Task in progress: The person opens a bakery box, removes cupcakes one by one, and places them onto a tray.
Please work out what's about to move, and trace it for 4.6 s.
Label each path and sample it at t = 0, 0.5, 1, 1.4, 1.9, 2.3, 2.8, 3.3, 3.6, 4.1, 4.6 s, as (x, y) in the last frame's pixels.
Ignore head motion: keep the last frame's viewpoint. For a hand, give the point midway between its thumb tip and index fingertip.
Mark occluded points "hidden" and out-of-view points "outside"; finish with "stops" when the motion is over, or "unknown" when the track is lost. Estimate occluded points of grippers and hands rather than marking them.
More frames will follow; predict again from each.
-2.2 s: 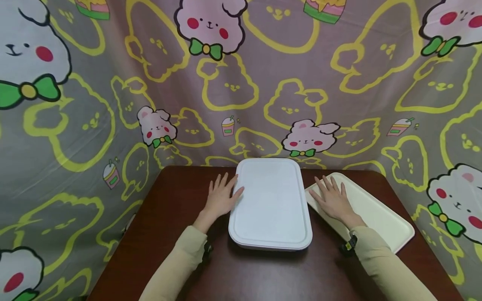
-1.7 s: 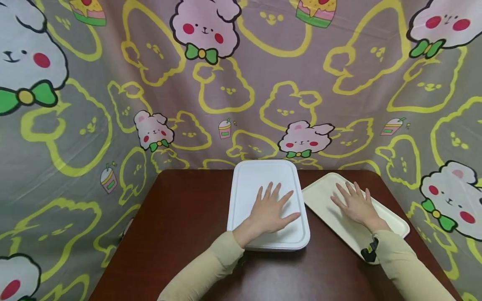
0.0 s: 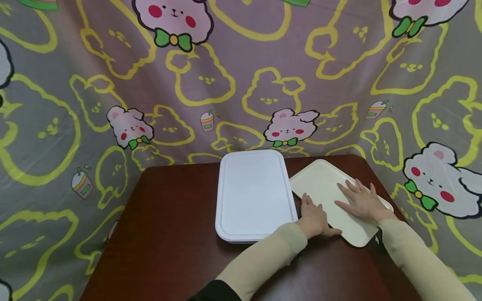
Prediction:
left hand: (333, 221) (329, 215) (327, 211) (325, 205) (322, 201) (323, 201) (313, 179) (248, 170) (223, 176) (216, 182) (221, 189)
right hand: (338, 194) (339, 194) (338, 195) (340, 199) (341, 204) (342, 205) (337, 191) (316, 173) (304, 174) (293, 180) (285, 186)

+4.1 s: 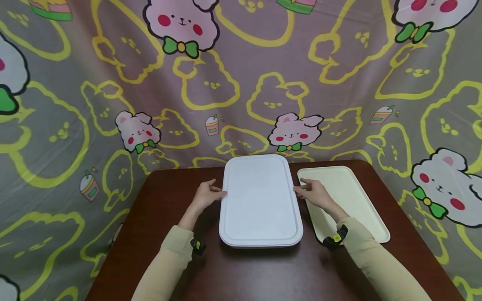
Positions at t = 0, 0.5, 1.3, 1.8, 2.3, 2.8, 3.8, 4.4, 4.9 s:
white plastic box lid: (260, 197) (260, 197) (254, 196) (236, 198) (219, 204) (202, 209) (181, 202) (179, 209) (181, 212)
left hand: (220, 185) (226, 192) (218, 190) (199, 191) (183, 199) (168, 204) (155, 206) (157, 213) (162, 215)
right hand: (297, 184) (289, 190) (286, 181) (271, 184) (252, 185) (234, 190) (202, 204) (199, 212) (202, 219)

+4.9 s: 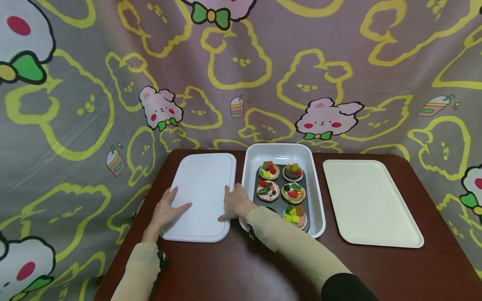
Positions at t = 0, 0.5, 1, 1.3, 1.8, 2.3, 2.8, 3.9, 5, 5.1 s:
chocolate cupcake with yellow fruit: (293, 171) (293, 171) (293, 171) (293, 171) (292, 171) (291, 171) (291, 170) (296, 164) (310, 158) (314, 159)
left hand: (182, 195) (183, 196) (191, 192) (212, 193) (247, 210) unknown
right hand: (221, 204) (221, 206) (222, 188) (245, 170) (275, 164) (283, 173) (288, 174) (294, 166) (305, 158) (309, 158)

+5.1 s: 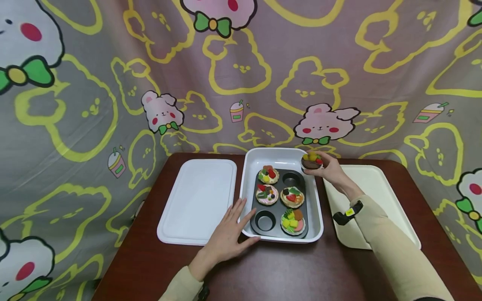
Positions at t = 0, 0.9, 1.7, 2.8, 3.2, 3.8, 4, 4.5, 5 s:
chocolate cupcake with yellow fruit: (312, 162) (350, 167) (365, 172) stops
right hand: (307, 161) (343, 166) (361, 171) (359, 172) (365, 169) (366, 168) (359, 167) (331, 172) (300, 190)

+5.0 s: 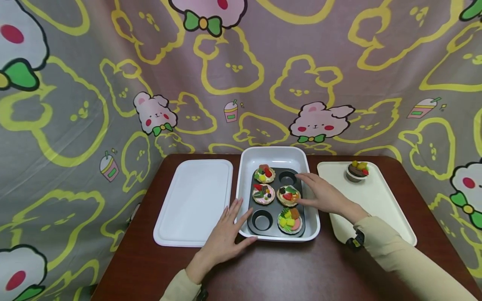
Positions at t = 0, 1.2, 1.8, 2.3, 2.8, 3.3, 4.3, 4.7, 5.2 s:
peach-frosted cupcake with berries: (288, 196) (288, 195) (290, 195) (298, 183) (309, 175) (324, 168) (330, 170) stops
right hand: (296, 189) (286, 198) (287, 196) (294, 184) (307, 172) (322, 164) (331, 167) stops

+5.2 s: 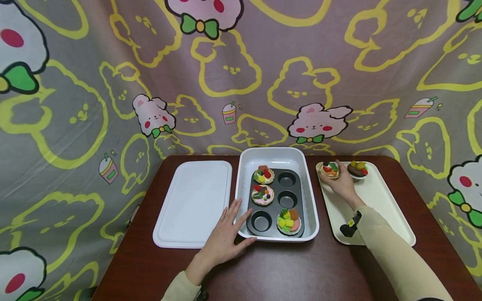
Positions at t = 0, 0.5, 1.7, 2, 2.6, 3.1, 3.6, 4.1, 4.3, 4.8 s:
green and pink cupcake with yellow fruit: (288, 221) (288, 221) (288, 221) (289, 221) (288, 221) (288, 221) (288, 219) (295, 209) (298, 205) (299, 198)
right hand: (330, 168) (325, 165) (285, 216) (283, 220) (284, 225) (284, 225) (284, 221) (291, 214) (293, 208) (298, 197)

